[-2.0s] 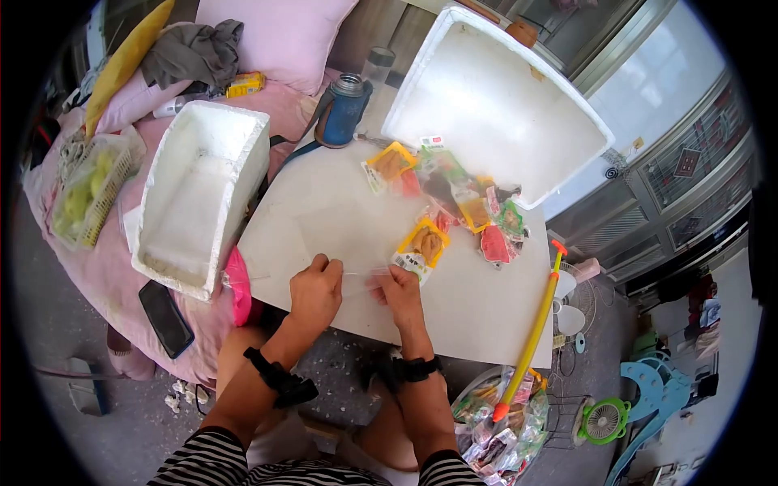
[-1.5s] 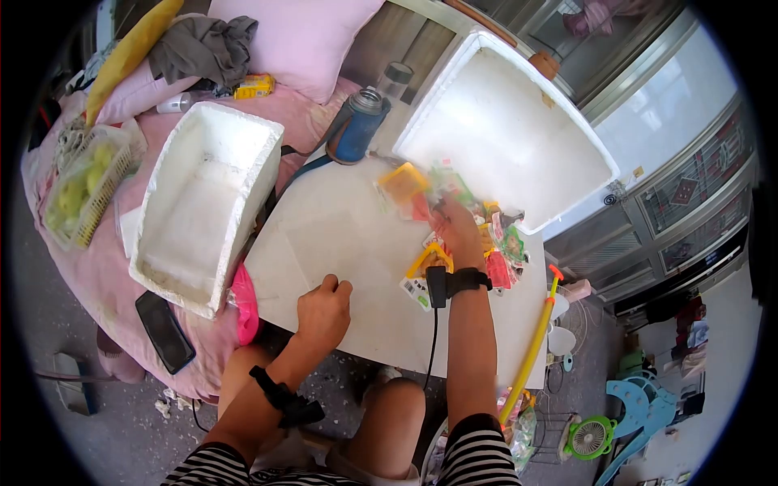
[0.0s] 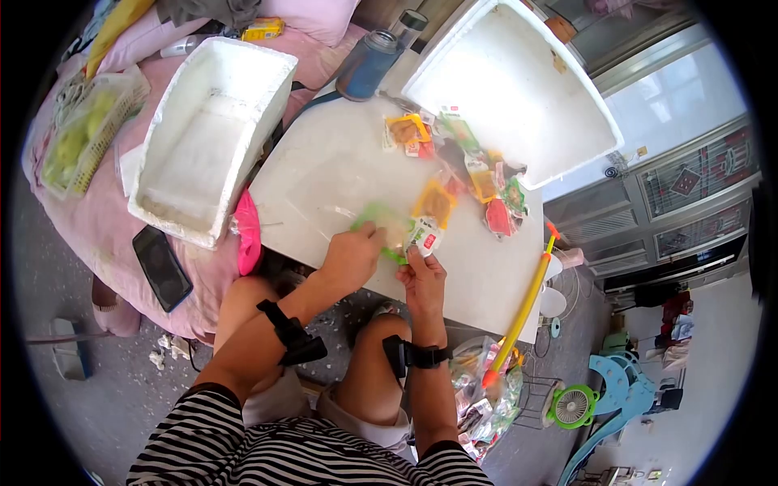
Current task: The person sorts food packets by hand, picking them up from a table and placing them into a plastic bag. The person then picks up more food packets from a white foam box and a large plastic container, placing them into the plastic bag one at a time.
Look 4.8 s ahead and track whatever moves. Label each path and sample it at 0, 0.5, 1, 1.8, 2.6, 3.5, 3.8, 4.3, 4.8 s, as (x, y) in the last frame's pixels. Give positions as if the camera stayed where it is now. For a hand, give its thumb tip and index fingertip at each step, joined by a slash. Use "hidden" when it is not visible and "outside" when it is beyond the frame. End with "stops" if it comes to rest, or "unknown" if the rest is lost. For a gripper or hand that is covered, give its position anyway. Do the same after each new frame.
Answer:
clear plastic bag: (334, 204) (336, 198) (338, 179) (348, 179) (356, 190) (353, 195) (358, 198) (346, 193) (325, 190)
green-edged food packet: (393, 231) (350, 200) (348, 182) (362, 175) (373, 201) (366, 208) (372, 211) (354, 199) (325, 186)
green-edged food packet: (457, 128) (457, 128) (457, 128) (457, 122) (483, 219) (406, 254) (388, 260) (389, 259) (380, 250)
left hand: (375, 247)/(381, 235) (372, 246)/(385, 231) (365, 235)/(374, 221) (362, 232)/(367, 225) (363, 232)/(365, 227) (361, 226)/(364, 219) (358, 225)/(363, 216) (362, 237)/(369, 231) (356, 236)/(360, 228)
right hand: (414, 248)/(408, 246) (382, 229)/(376, 233) (365, 222)/(361, 234) (461, 131)/(466, 132) (477, 222)/(468, 222) (409, 258)/(405, 248) (390, 270)/(384, 268) (384, 263)/(379, 265) (389, 259)/(385, 257)

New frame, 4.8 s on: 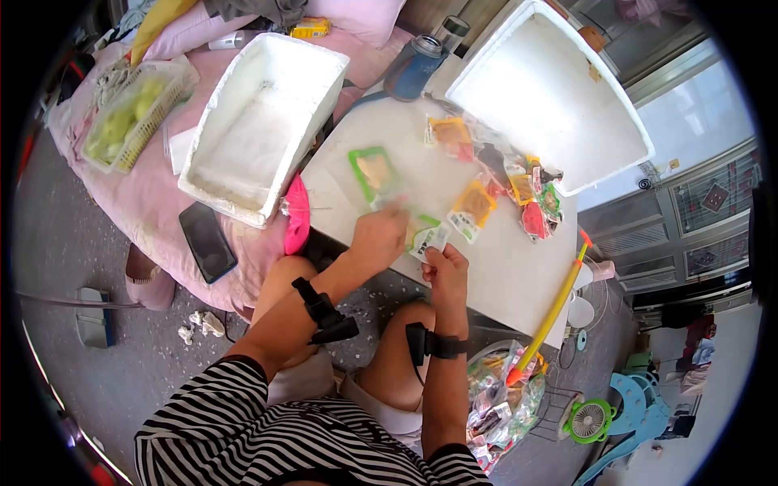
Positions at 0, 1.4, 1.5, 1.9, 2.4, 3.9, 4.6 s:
green-edged food packet: (423, 237) (365, 182) (367, 183) (368, 184) (377, 182) (374, 179) (368, 180)
flat red food packet: (535, 220) (535, 220) (535, 220) (535, 220) (533, 217) hidden (533, 236)
silver-white food packet: hidden (494, 137) (494, 137) (494, 137) (494, 137) (491, 133) (475, 183)
red and white food packet: (461, 149) (461, 149) (461, 149) (461, 149) (461, 149) (461, 149) (440, 190)
left hand: (401, 225)/(405, 217) (398, 215)/(406, 202) (398, 221)/(404, 201) (392, 223)/(392, 213) stops
right hand: (430, 248)/(426, 246) (394, 221)/(389, 231) (435, 221)/(428, 228) (513, 232)/(508, 238) (532, 209)/(541, 206) (485, 149)/(498, 134) (463, 202)/(463, 191)

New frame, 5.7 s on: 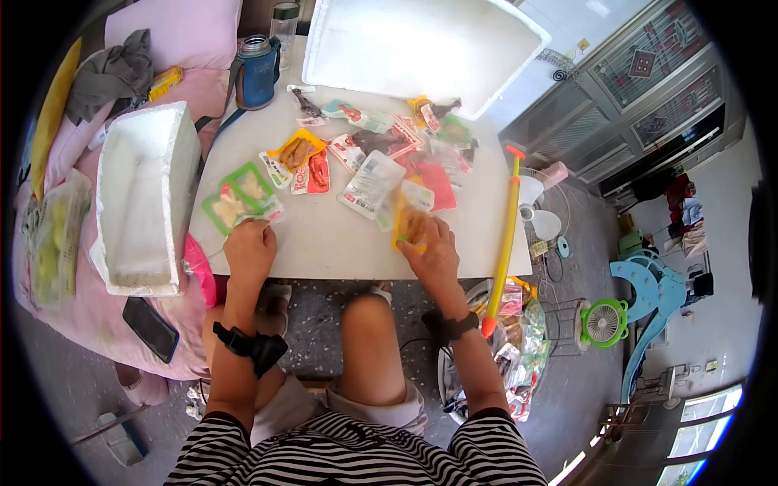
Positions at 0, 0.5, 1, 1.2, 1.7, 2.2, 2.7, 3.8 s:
clear plastic bag: (241, 199) (235, 194) (230, 192) (231, 192) (232, 190) (232, 188) (226, 192) (231, 217)
green-edged food packet: (254, 190) (250, 187) (243, 183) (244, 183) (243, 181) (244, 178) (239, 180) (238, 200)
green-edged food packet: (231, 211) (224, 206) (217, 203) (219, 203) (220, 201) (222, 201) (218, 204) (221, 222)
green-edged food packet: (452, 131) (452, 131) (452, 131) (452, 131) (452, 132) (453, 131) (459, 130) (302, 223)
yellow-edged food packet: (412, 216) (456, 224) stops
left hand: (265, 230)/(264, 231) (255, 225)/(254, 226) (252, 222)/(252, 223) (254, 221)/(255, 222) (256, 219)/(258, 216) (260, 219)/(260, 216) (260, 221)/(259, 221) (277, 239)/(273, 223)
right hand: (405, 242)/(422, 223) (450, 240)/(459, 222) (437, 174)/(451, 167) (413, 180)/(422, 169) (457, 151)/(462, 139) (446, 149)/(447, 142) (470, 135)/(466, 137) (287, 249)/(286, 248)

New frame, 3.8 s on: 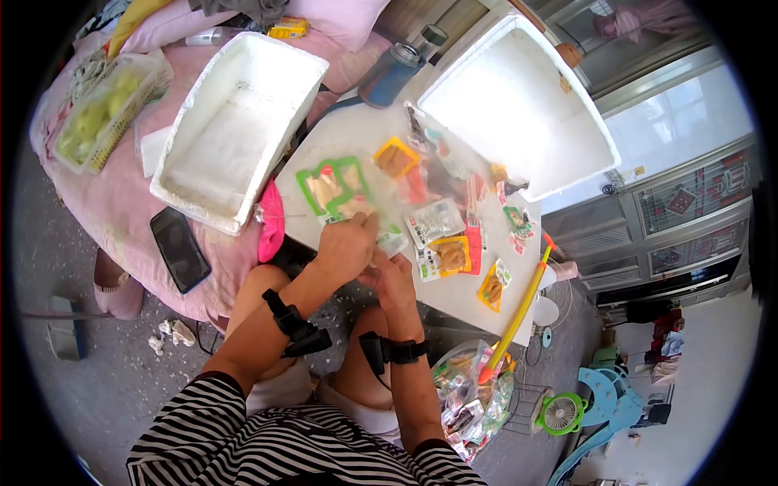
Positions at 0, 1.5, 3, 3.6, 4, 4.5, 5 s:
clear plastic bag: hidden hidden hidden (209, 143) (225, 132) (373, 251) (365, 234)
left hand: (372, 234)/(374, 218) (391, 295)/(395, 293) (319, 307)/(324, 294) (208, 180)/(209, 175) (213, 150)/(209, 153) (385, 281)/(381, 273) (375, 277)/(374, 277)
right hand: (375, 246)/(370, 244) (420, 331)/(446, 314) (483, 391)/(484, 389) (442, 372)/(442, 368) (431, 364)/(431, 360) (397, 273)/(388, 280) (405, 267)/(392, 273)

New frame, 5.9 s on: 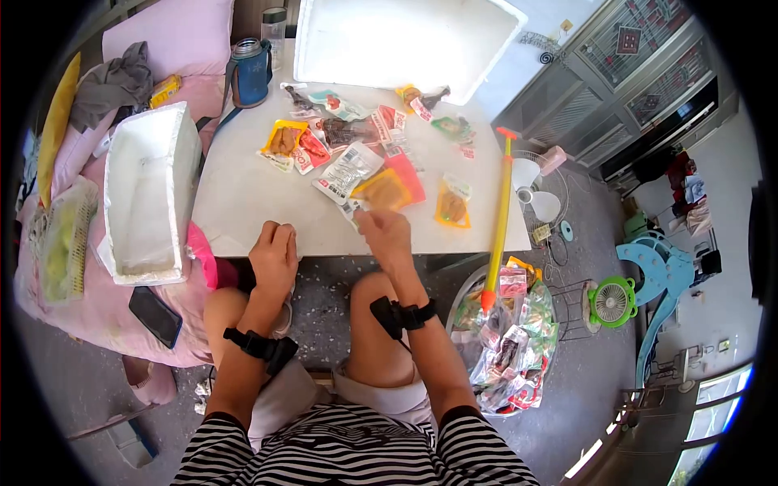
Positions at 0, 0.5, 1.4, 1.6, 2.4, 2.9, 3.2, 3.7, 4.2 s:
clear plastic bag: (261, 200) (255, 202) (249, 209) (245, 210) (249, 203) (254, 204) (253, 205) (252, 206) (246, 209)
yellow-edged food packet: (453, 202) (447, 203) (323, 225) (310, 229) (252, 204) (257, 205) (256, 206) (252, 206) (244, 208)
yellow-edged food packet: (377, 194) (372, 200) (372, 200) (372, 200) (374, 199) (383, 202) (376, 248) (315, 239) (316, 247)
right hand: (358, 215)/(364, 224) (446, 204)/(455, 208) (327, 237)/(327, 238) (336, 238)/(339, 243) (373, 204)/(400, 192) (393, 203)/(400, 195) (379, 226)/(374, 219) (323, 218)/(319, 216) (325, 251)/(325, 226)

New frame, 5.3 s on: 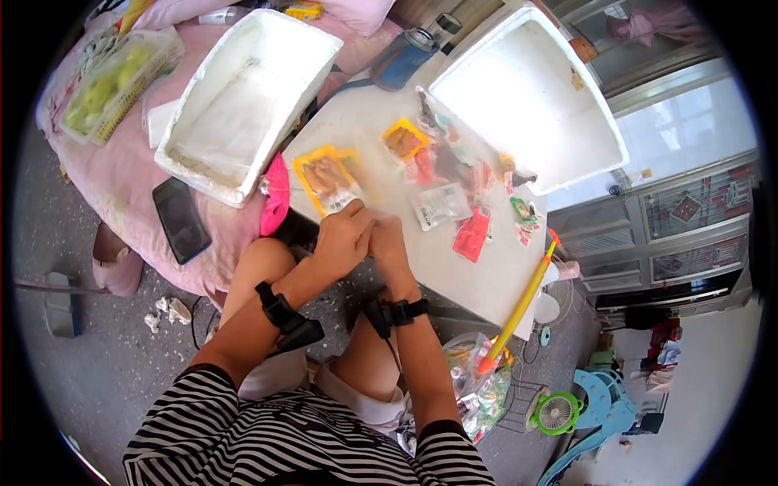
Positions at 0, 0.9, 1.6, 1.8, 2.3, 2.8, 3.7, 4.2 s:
clear plastic bag: (328, 180) (329, 184) (330, 183) (333, 184) (332, 183) (338, 186) (345, 187) (339, 182)
yellow-edged food packet: (402, 142) (436, 170) (425, 251) (421, 250) (416, 270) (380, 209) (355, 185) (346, 172)
left hand: (367, 225)/(376, 216) (364, 235)/(364, 231) (369, 241)/(369, 233) (372, 242)/(372, 233) (377, 244)/(374, 227) (382, 248)/(379, 237) (381, 240)/(380, 229) (379, 226)/(376, 216)
right hand: (359, 220)/(355, 224) (453, 192)/(449, 185) (432, 274)/(439, 258) (426, 274)/(432, 256) (425, 281)/(430, 272) (387, 247)/(387, 241) (381, 240)/(385, 235) (373, 235)/(381, 221)

